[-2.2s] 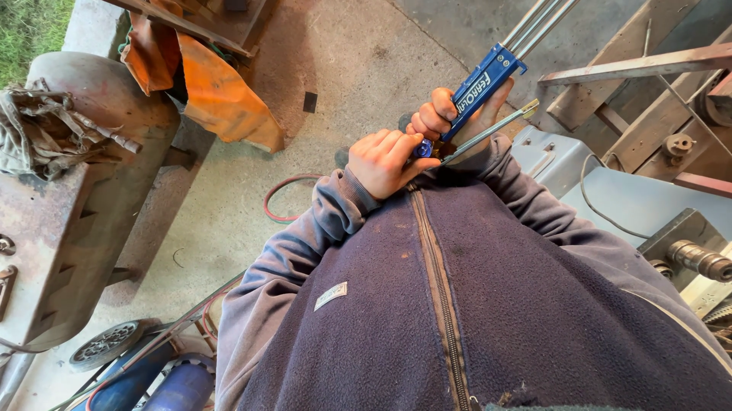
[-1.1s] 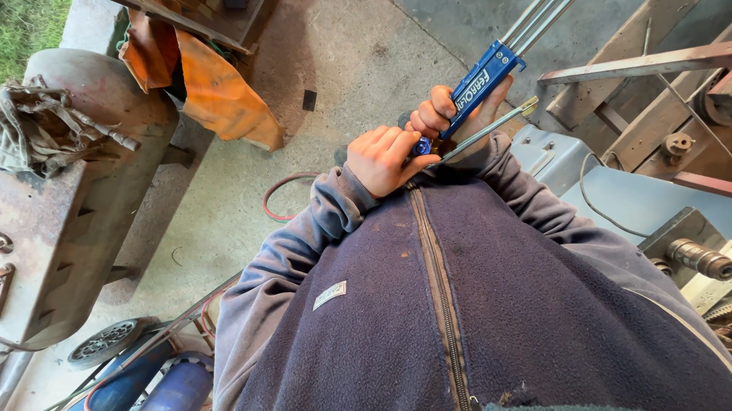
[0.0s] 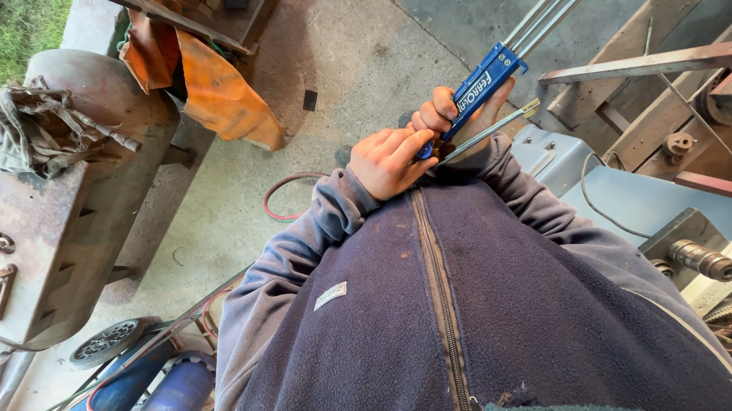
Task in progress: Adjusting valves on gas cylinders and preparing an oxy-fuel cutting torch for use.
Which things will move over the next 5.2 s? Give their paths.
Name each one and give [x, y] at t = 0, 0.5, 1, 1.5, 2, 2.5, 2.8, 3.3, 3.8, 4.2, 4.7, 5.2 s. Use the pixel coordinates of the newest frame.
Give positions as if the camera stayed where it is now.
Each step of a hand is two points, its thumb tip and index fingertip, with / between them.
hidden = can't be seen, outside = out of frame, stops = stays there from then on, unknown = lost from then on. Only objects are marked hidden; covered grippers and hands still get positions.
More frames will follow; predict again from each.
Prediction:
left hand: [432, 157]/[429, 132] [432, 158]/[424, 133] [432, 158]/[423, 134] [431, 157]/[423, 133] [399, 171]/[402, 145] [399, 168]/[400, 145] [400, 169]/[400, 146] [414, 176]/[412, 135] [421, 158]/[421, 137] stops

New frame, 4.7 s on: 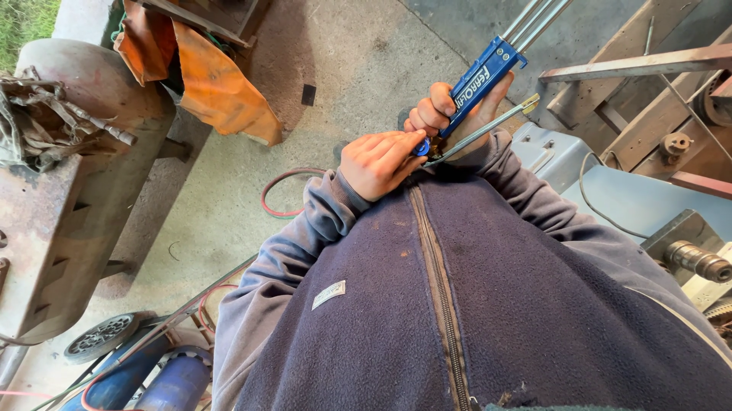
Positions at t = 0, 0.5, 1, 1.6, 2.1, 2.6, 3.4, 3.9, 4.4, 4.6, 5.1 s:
left hand: [421, 157]/[418, 134] [420, 153]/[420, 133] [421, 155]/[418, 134] [421, 154]/[421, 132] [418, 155]/[424, 132] [417, 165]/[418, 131] [402, 170]/[402, 144] stops

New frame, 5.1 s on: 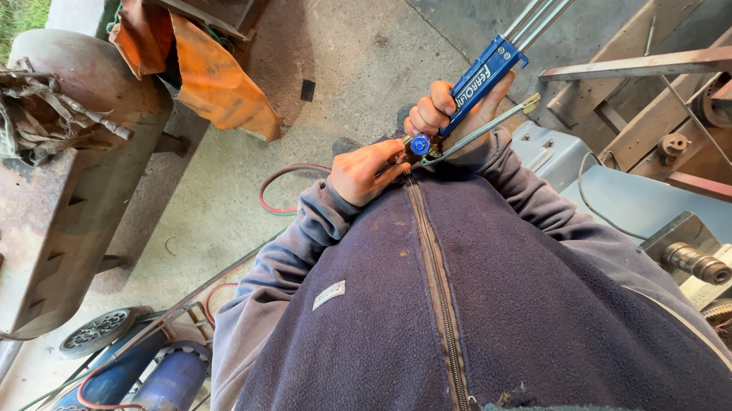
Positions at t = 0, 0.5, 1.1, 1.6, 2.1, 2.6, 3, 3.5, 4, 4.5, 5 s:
left hand: [404, 166]/[400, 146] [406, 166]/[395, 143] [403, 163]/[399, 147] [401, 166]/[399, 146] [401, 165]/[401, 147] [400, 165]/[402, 147] [407, 168]/[403, 143] [422, 160]/[417, 134] stops

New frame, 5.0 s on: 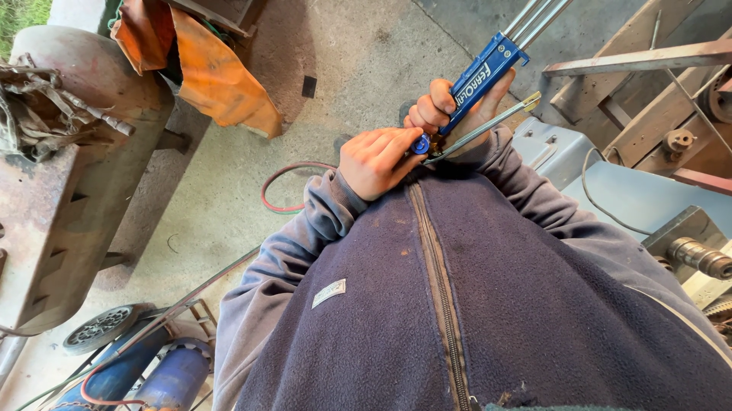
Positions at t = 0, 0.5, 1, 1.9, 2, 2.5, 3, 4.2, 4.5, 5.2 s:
left hand: [421, 151]/[417, 134] [410, 165]/[406, 131] [399, 164]/[395, 142] [402, 163]/[399, 141] [404, 163]/[398, 142] [416, 165]/[410, 128] [424, 153]/[423, 130] stops

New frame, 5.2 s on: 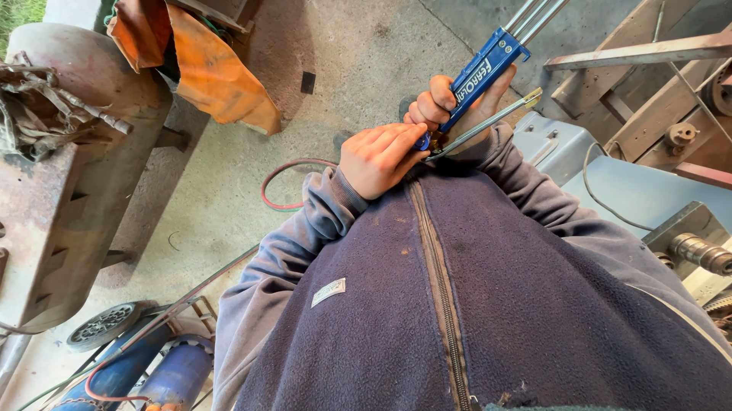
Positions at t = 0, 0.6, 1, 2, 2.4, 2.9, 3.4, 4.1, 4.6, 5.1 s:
left hand: [424, 151]/[420, 127] [425, 150]/[419, 129] [425, 149]/[419, 129] [427, 151]/[418, 129] [391, 166]/[396, 140] [394, 163]/[392, 142] [394, 164]/[393, 141] [400, 163]/[398, 142] stops

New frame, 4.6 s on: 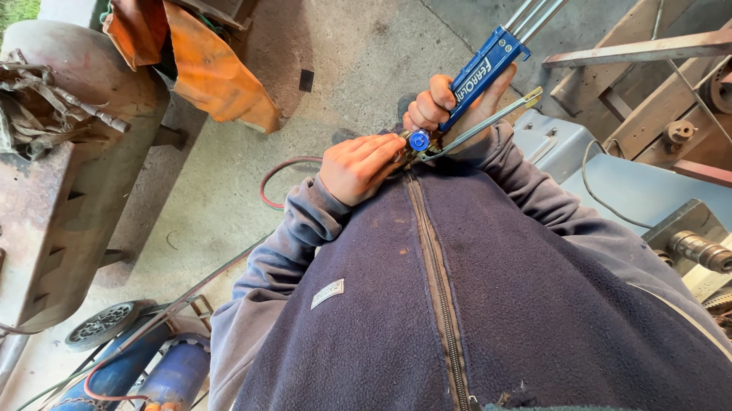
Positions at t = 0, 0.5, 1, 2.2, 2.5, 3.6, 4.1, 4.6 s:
blue-handled oxy-fuel cutting torch: [485, 71] [485, 71] [487, 69] [483, 65] [470, 57] [466, 73] [473, 50] [481, 63]
left hand: [398, 162]/[400, 141] [398, 162]/[400, 141] [398, 161]/[407, 142] [424, 154]/[433, 142] [401, 164]/[410, 141] [417, 143]/[417, 140] [449, 129]/[436, 128] [441, 137]/[441, 125]
right hand: [517, 69]/[456, 107] [517, 67]/[456, 108] [519, 67]/[458, 107] [489, 84]/[446, 112] [479, 80]/[422, 111] [608, 61]/[603, 36] unknown

